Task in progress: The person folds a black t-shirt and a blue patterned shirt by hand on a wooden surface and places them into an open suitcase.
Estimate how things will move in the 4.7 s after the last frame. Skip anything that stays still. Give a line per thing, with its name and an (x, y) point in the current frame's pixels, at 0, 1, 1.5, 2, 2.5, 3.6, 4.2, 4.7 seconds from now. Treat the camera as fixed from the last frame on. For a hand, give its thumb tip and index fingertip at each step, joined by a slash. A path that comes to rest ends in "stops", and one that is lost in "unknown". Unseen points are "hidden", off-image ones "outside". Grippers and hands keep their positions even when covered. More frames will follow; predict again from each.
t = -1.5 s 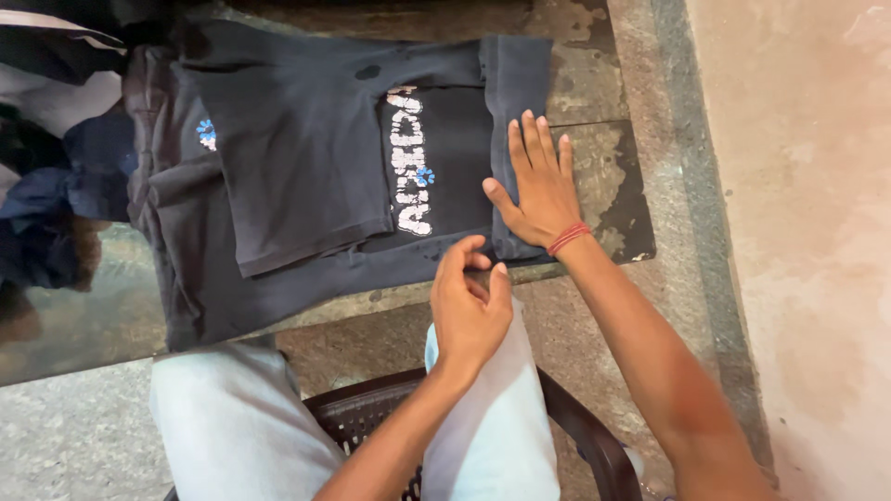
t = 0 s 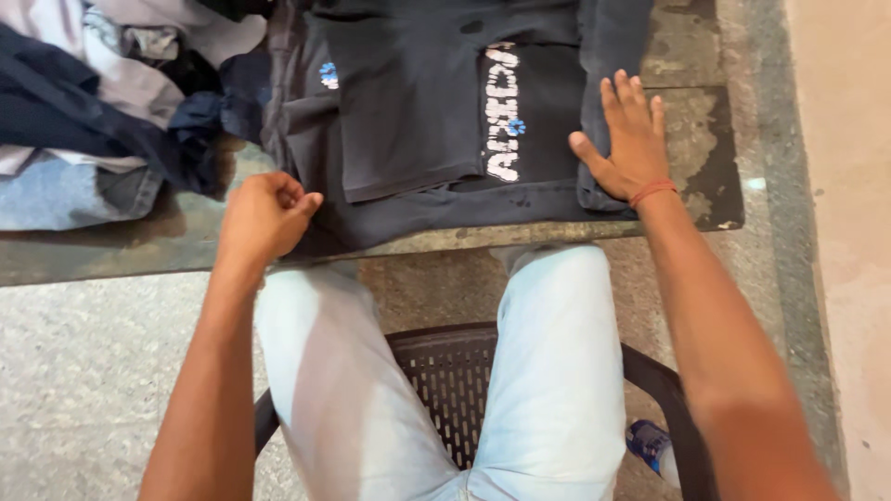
black Adidas t-shirt: (445, 125) (451, 125) (448, 123) (481, 117) (464, 140) (593, 132) (603, 88) (489, 147)
left hand: (319, 194)/(296, 202) (338, 238)/(318, 170) (316, 196)/(269, 156) (387, 14)/outside (324, 17)/(305, 4) (611, 45)/(618, 10) (493, 18)/outside (396, 97)/(362, 73)
right hand: (575, 137)/(608, 80) (580, 129)/(613, 83) (576, 130)/(611, 84) (380, 283)/(393, 217) (372, 257)/(364, 230) (657, 198)/(688, 198) (749, 138)/(765, 109) (585, 106)/(626, 87)

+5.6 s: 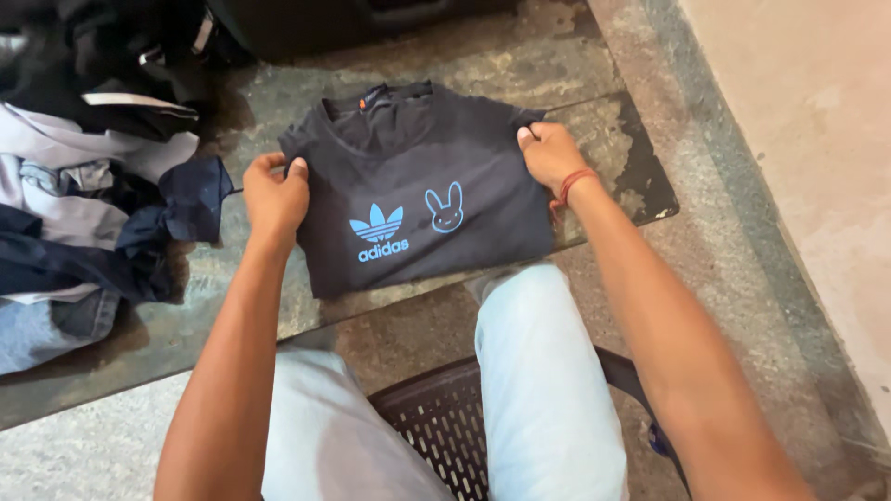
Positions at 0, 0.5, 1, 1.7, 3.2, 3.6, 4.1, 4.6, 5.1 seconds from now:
black Adidas t-shirt: (418, 192) (417, 194) (409, 200) (404, 200) (411, 202) (410, 199) (419, 204) (421, 196) outside
left hand: (305, 162)/(285, 159) (325, 231)/(318, 237) (329, 239)/(315, 247) (335, 245)/(272, 211) (341, 236)/(284, 199) (353, 244)/(328, 214) (358, 247)/(337, 199) (361, 242)/(353, 184) outside
right hand: (518, 131)/(522, 149) (508, 180)/(538, 151) (511, 174)/(537, 126) (494, 195)/(512, 138) (479, 203)/(506, 152) (470, 212)/(503, 156) (479, 205)/(495, 161) (483, 197)/(473, 153) outside

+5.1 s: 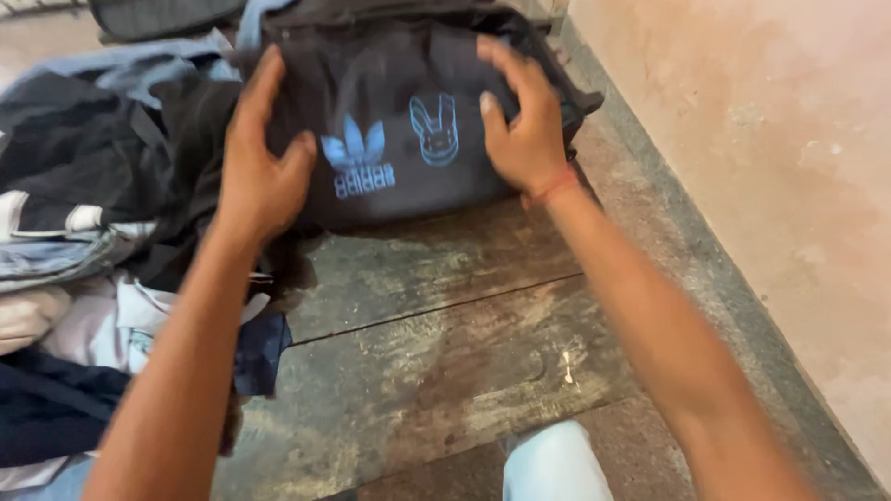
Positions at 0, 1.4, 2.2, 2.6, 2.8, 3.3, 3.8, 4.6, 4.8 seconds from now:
black Adidas t-shirt: (397, 122) (369, 144) stops
open black suitcase: (557, 97) (398, 135) (387, 142) (391, 155) (398, 155) (412, 213) stops
left hand: (308, 149)/(279, 72) (346, 241)/(329, 231) (361, 259)/(322, 200) (367, 266)/(325, 203) (369, 270)/(328, 203) (396, 318)/(349, 266) (386, 360)/(340, 321) stops
right hand: (489, 105)/(485, 55) (441, 221)/(430, 198) (442, 251)/(442, 178) (440, 272)/(447, 190) (445, 281)/(449, 197) (431, 325)/(444, 267) (421, 352)/(437, 301) (426, 372)/(439, 318) (427, 372)/(441, 317)

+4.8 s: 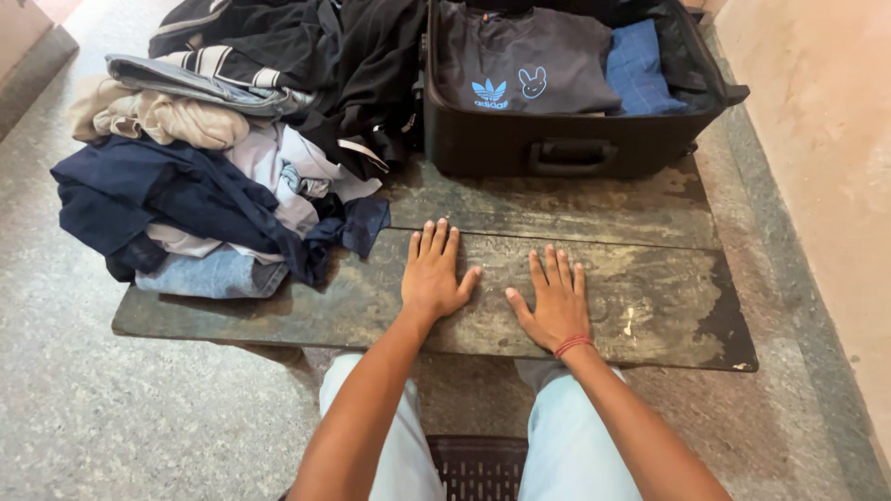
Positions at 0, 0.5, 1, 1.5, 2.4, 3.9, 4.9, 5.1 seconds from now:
navy blue patterned shirt: (178, 195) (178, 195) (194, 205) (326, 256) (528, 286) (431, 333) (451, 318) (459, 322)
left hand: (476, 270)/(449, 227) (302, 211)/(270, 183) (281, 206)/(274, 208) (531, 328)/(546, 313) (375, 278)/(366, 271) (323, 270)/(321, 263) (357, 271)/(360, 275) (388, 289)/(384, 291)
right hand: (509, 293)/(534, 250) (510, 298)/(535, 256) (513, 297)/(538, 257) (514, 317)/(525, 271) (630, 263)/(639, 213) (470, 438)/(477, 400) (536, 267)/(526, 273) (494, 302)/(525, 269)

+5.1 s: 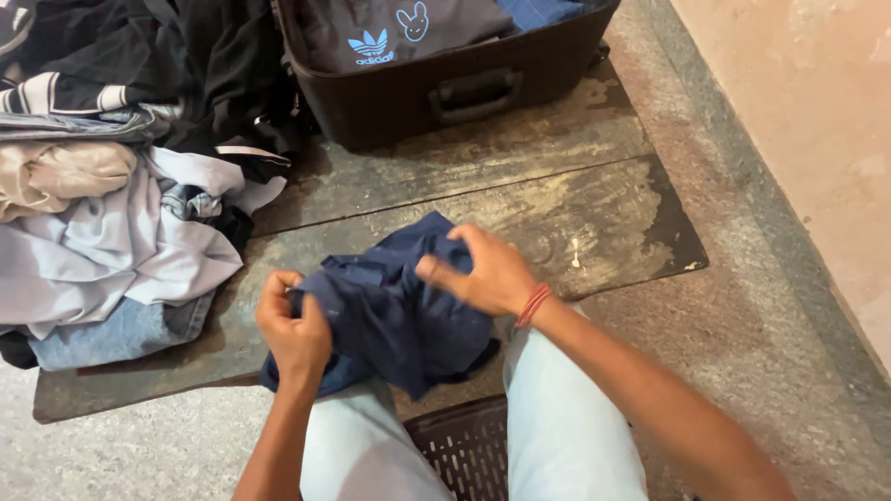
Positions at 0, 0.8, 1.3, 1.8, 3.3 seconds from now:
navy blue patterned shirt: (390, 306) (423, 286) (399, 294) (392, 279) (415, 292)
left hand: (309, 286)/(306, 288) (362, 273)/(360, 255) (289, 263)/(302, 245) (325, 257)/(341, 248) (365, 208)/(359, 178)
right hand: (428, 272)/(457, 226) (482, 220)/(470, 204) (585, 206)/(592, 180) (460, 4)/outside (457, 311)/(443, 291)

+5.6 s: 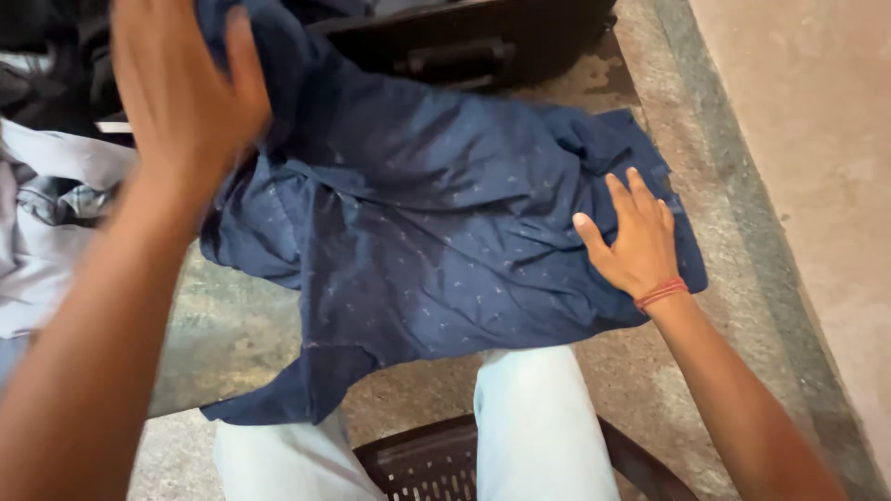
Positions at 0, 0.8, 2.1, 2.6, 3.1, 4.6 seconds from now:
navy blue patterned shirt: (445, 230) (436, 229) (414, 217) (431, 264) (425, 262) (418, 236)
left hand: (249, 93)/(224, 47) (256, 290)/(223, 301) (106, 297)/(98, 298) (243, 313)/(216, 311) (276, 269)/(217, 214) (217, 82)/(178, 31)
right hand: (580, 225)/(614, 180) (638, 224)/(707, 197) (702, 160)/(699, 163) (656, 240)/(691, 199) (613, 247)/(679, 220) (594, 50)/(606, 59)

